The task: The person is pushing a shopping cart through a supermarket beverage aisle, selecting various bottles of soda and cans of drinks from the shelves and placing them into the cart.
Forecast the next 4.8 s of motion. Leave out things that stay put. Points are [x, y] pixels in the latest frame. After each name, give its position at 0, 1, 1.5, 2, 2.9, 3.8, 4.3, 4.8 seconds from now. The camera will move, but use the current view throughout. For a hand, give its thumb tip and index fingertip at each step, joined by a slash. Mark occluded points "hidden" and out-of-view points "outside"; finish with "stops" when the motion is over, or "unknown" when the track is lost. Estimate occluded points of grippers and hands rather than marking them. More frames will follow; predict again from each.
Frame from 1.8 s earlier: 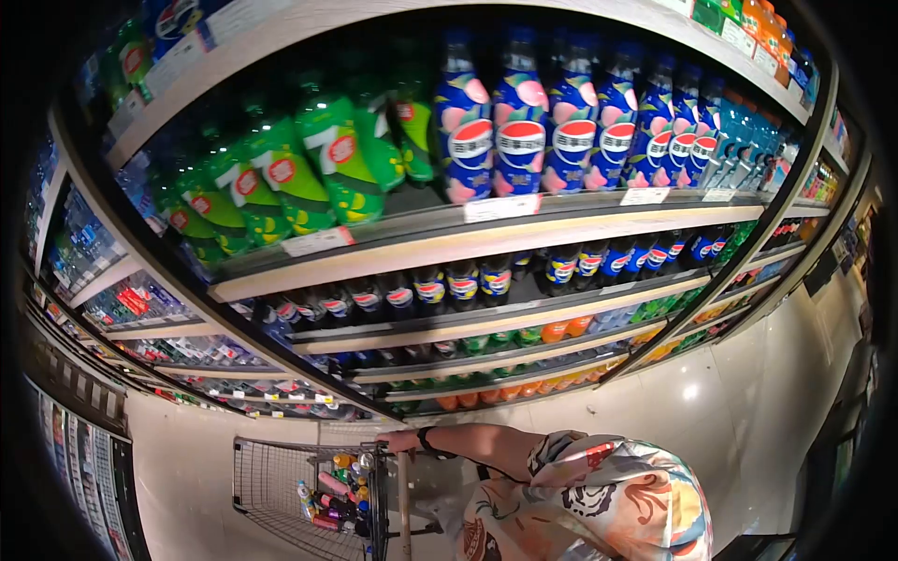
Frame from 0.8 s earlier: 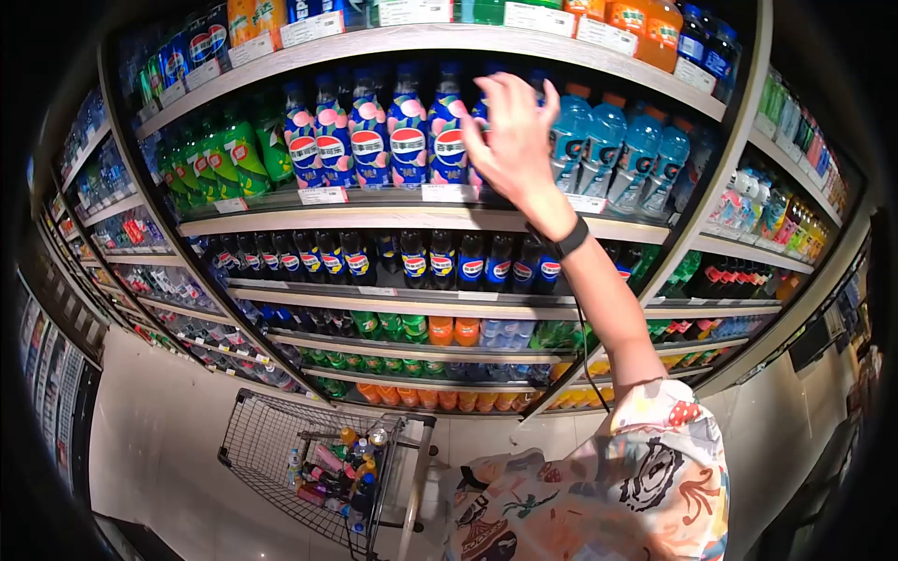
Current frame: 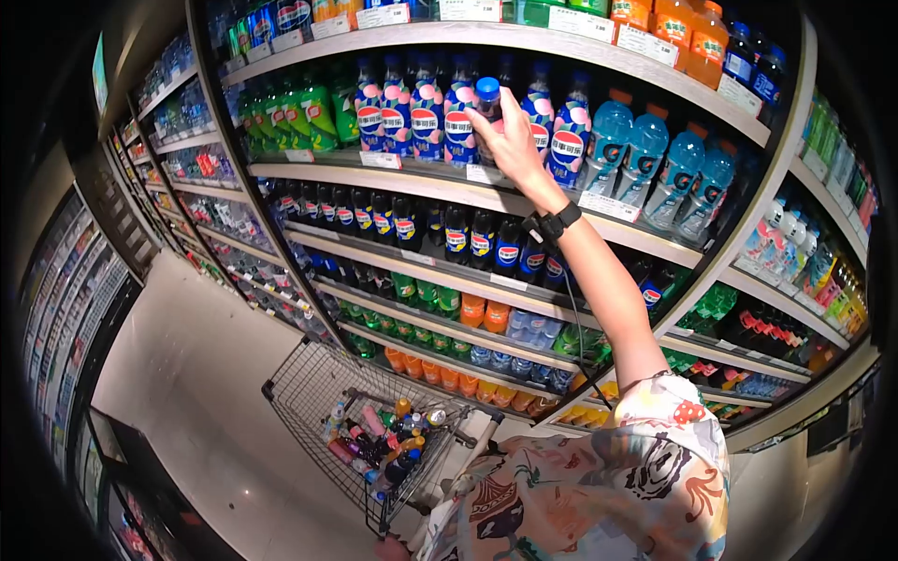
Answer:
blue peach Pepsi bottle: [488, 121] [364, 360] [377, 435] [350, 393] [376, 383] [370, 410] [376, 405] [378, 430]
wire shopping cart: [372, 432] [372, 452] [350, 454] stops
left hand: [387, 533]/[389, 534] [390, 528]/[368, 524] [359, 462]/[348, 455] [359, 444]/[390, 438] [396, 443]/[400, 423] [415, 444]/[396, 434] [419, 440]/[397, 425] [418, 458]/[400, 444]
right hand: [469, 116]/[481, 94] [324, 328]/[325, 346] [345, 412]/[346, 423] [355, 392]/[325, 399] [367, 363]/[346, 378] [356, 413]/[342, 400] [360, 402]/[347, 396] [359, 444]/[345, 431]

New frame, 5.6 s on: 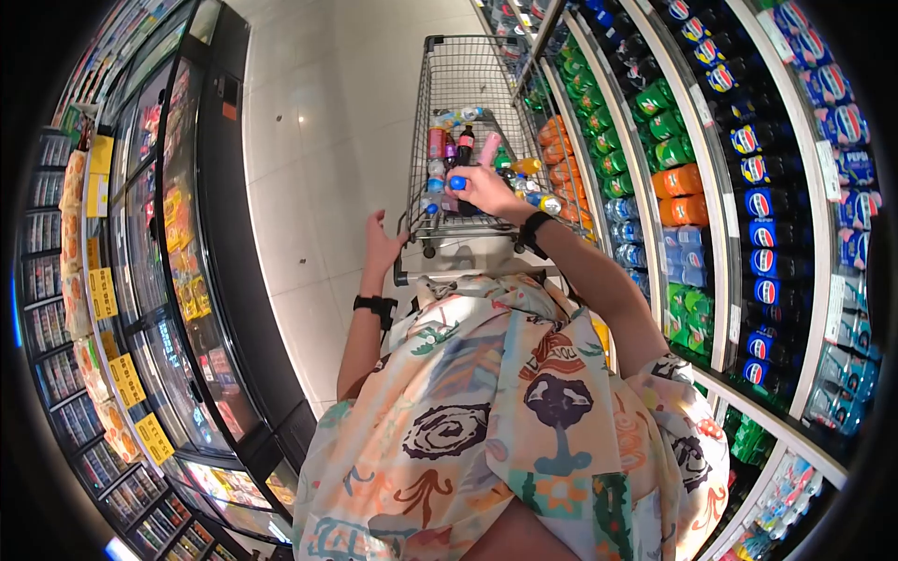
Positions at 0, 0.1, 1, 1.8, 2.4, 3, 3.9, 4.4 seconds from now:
blue peach Pepsi bottle: [463, 194] [459, 198] [455, 206] [435, 167] stops
wire shopping cart: [477, 151] [477, 151] [466, 128] [503, 127] [532, 129] [535, 136] [574, 191] [590, 291]
left hand: [408, 231]/[383, 209] [405, 243]/[383, 228] [406, 257]/[409, 246] [410, 238]/[412, 234] [412, 231]/[411, 232] [417, 227]/[420, 234] [436, 276]/[433, 277] [455, 360]/[444, 353]
right hand: [455, 191]/[451, 180] [452, 197]/[445, 187] [443, 192]/[442, 181] [590, 213]/[590, 210] [610, 232]/[617, 232] [609, 227]/[612, 233] [631, 271]/[629, 268] [633, 341]/[634, 329]

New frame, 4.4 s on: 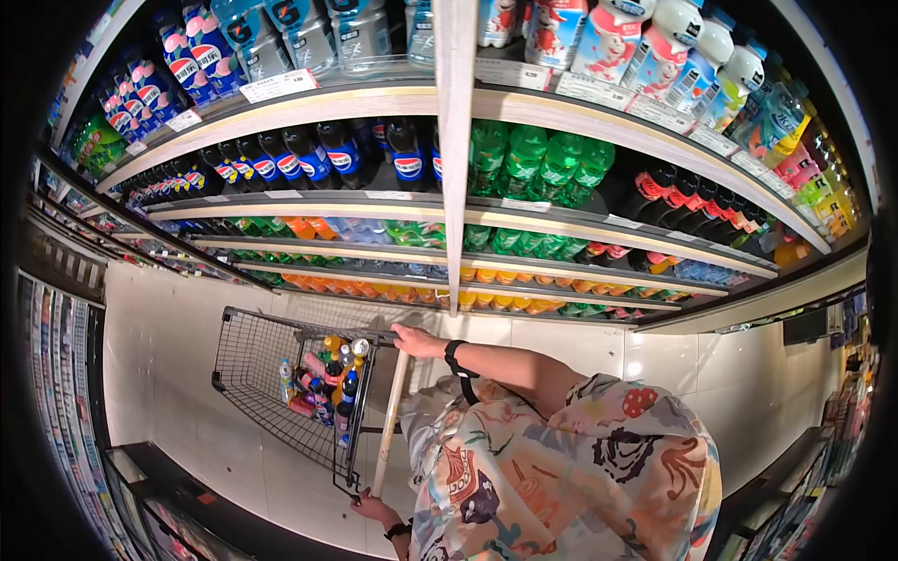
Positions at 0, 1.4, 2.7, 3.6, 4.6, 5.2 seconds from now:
wire shopping cart: [306, 388] [579, 418] [722, 337] [618, 364] [504, 393] [542, 444]
left hand: [361, 491]/[356, 494] [599, 479]/[595, 483] [751, 326]/[746, 324] [661, 349]/[654, 348] [540, 430]/[534, 432] [595, 509]/[590, 512]
right hand: [396, 341]/[394, 331] [648, 359]/[629, 351] [722, 362]/[718, 366] [684, 393]/[679, 397] [634, 355]/[633, 356] [617, 381]/[614, 369]

